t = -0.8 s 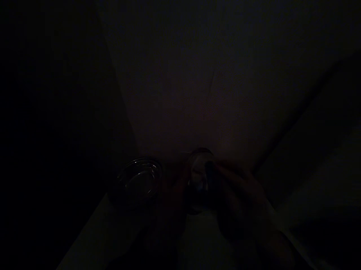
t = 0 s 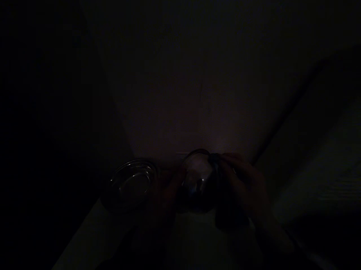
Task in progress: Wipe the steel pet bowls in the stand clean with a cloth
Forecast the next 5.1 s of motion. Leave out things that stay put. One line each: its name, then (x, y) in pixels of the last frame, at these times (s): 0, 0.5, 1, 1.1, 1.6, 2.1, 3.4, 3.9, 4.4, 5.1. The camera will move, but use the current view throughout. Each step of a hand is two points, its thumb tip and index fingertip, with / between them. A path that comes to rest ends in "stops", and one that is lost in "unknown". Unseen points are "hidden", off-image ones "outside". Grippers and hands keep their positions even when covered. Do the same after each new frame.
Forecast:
steel pet bowl: (197, 181) (194, 181) (194, 172) (197, 174) (197, 175) (199, 178) (191, 169) (187, 169) (185, 163) (184, 162)
dark blue cloth: (226, 195) (218, 193) (209, 181) (208, 182) (214, 185) (216, 189) (213, 175) (210, 178) (218, 179) (215, 192)
left hand: (185, 164)/(187, 173) (187, 166)/(186, 176) (172, 159)/(179, 157) (172, 159)/(178, 153) (172, 159)/(179, 153) (173, 162)/(179, 155) (166, 158)/(173, 152) (163, 162)/(171, 154) (155, 156)/(164, 147) (156, 155)/(166, 145)
right hand: (220, 164)/(214, 158) (210, 179)/(200, 168) (192, 210)/(180, 196) (202, 196)/(195, 180) (214, 186)/(201, 173) (210, 193)/(198, 179) (197, 212)/(181, 199) (197, 204)/(182, 194) (214, 205)/(195, 198) (209, 194)/(200, 181)

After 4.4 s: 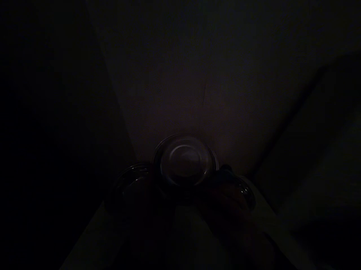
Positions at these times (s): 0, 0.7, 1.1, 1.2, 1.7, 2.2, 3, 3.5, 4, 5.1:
steel pet bowl: (185, 167) (184, 166) (181, 166) (181, 166) (186, 168) (189, 169) (192, 180) (194, 186) (192, 188) (187, 181)
dark blue cloth: (218, 183) (214, 197) (218, 199) (213, 196) (221, 203) (221, 202) (218, 206) (227, 200) (221, 196) (205, 190)
right hand: (213, 210)/(194, 202) (209, 198)/(199, 185) (214, 190)/(206, 174) (207, 201)/(197, 186) (218, 184)/(214, 167) (220, 183)/(217, 166) (219, 182)/(215, 167) (220, 175)/(211, 165) (211, 182)/(201, 172) (200, 198)/(188, 187)

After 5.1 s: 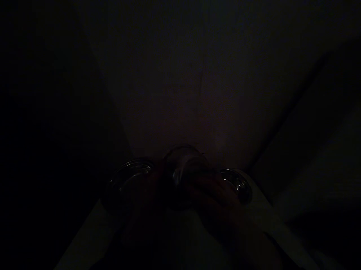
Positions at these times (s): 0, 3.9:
steel pet bowl: (185, 177) (176, 169)
dark blue cloth: (204, 186) (209, 198)
left hand: (165, 158)/(173, 163) (153, 158)/(161, 152)
right hand: (199, 194)/(186, 183) (203, 188)/(191, 177)

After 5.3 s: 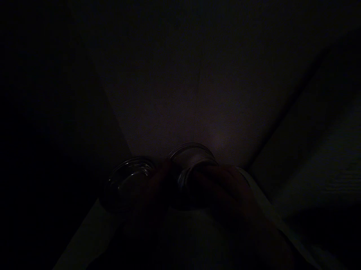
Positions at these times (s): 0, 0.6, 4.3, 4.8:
steel pet bowl: (191, 175) (191, 179) (184, 168) (181, 166)
dark blue cloth: (208, 187) (208, 190) (219, 197) (216, 198)
left hand: (169, 159)/(175, 160) (173, 160)/(177, 163) (154, 161)/(160, 155) (151, 160)/(158, 152)
right hand: (205, 187)/(191, 178) (204, 185)/(191, 173) (216, 183)/(204, 168) (212, 187)/(200, 171)

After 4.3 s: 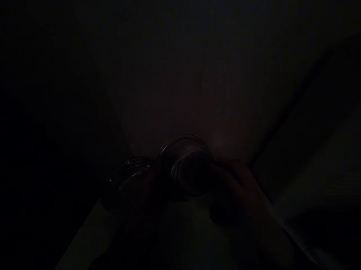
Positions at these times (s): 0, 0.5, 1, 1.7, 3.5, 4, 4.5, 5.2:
dark blue cloth: (219, 197) (216, 197) (208, 207) (216, 193) (208, 202) (206, 199) (204, 197) (204, 188)
right hand: (216, 182)/(204, 167) (212, 186)/(200, 170) (210, 185)/(196, 169) (214, 175)/(206, 161) (199, 196)/(184, 186) (200, 197)/(186, 183) (202, 195)/(187, 182) (201, 191)/(188, 182)

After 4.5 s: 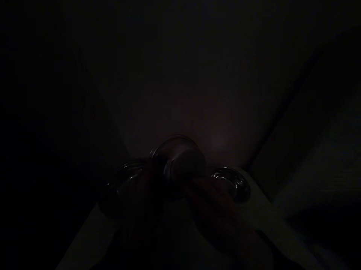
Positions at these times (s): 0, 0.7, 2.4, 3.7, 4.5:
dark blue cloth: (201, 198) (201, 189) (209, 188) (207, 189) (204, 187)
right hand: (199, 195)/(184, 183) (198, 192)/(184, 183) (207, 171)/(202, 164) (204, 186)/(198, 171) (198, 190)/(191, 181)

